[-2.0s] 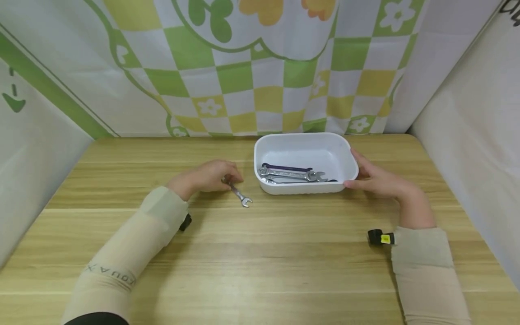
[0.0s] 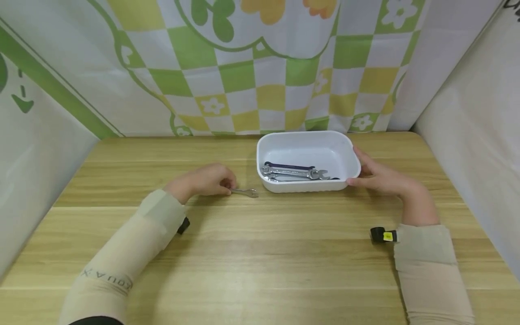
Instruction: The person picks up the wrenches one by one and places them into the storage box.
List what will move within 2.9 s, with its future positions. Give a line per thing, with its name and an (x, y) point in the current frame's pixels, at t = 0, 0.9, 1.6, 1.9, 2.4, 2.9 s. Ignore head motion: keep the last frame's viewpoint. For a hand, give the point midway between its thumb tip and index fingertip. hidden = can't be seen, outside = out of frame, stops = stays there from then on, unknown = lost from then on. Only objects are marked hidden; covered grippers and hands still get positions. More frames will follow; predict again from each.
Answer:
small silver wrench: (240, 190) (234, 187) (226, 171) (226, 163) (243, 154) (265, 146)
left hand: (225, 193) (220, 190) (214, 174) (214, 167) (228, 157) (248, 151)

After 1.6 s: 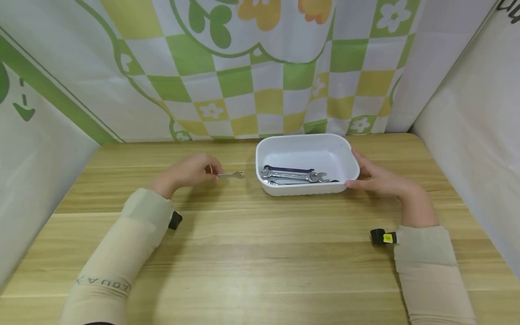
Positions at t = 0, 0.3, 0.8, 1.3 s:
small silver wrench: (226, 175) (225, 167) (242, 157) (264, 149)
left hand: (214, 178) (213, 171) (228, 161) (247, 154)

